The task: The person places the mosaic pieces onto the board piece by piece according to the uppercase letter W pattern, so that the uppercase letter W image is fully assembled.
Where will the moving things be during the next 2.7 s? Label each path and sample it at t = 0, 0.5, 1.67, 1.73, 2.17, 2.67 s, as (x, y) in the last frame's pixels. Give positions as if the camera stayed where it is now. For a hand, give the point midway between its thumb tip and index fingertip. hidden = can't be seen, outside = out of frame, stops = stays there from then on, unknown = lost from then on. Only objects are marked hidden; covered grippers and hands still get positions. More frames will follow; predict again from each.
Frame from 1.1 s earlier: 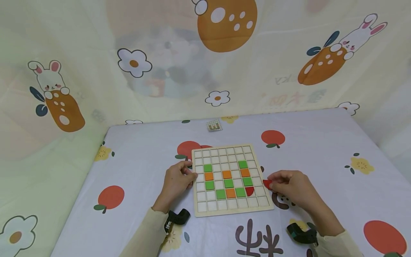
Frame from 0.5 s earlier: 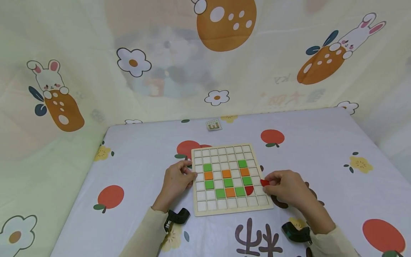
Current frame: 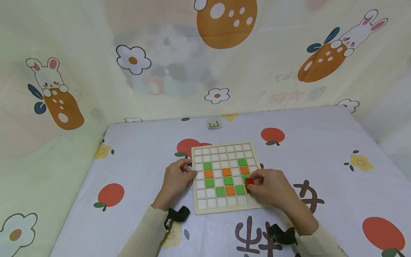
red quarter-circle mosaic piece: (250, 181) (223, 187) (210, 191) (210, 191) (210, 191) hidden
right hand: (253, 182) (228, 188) (217, 191) stops

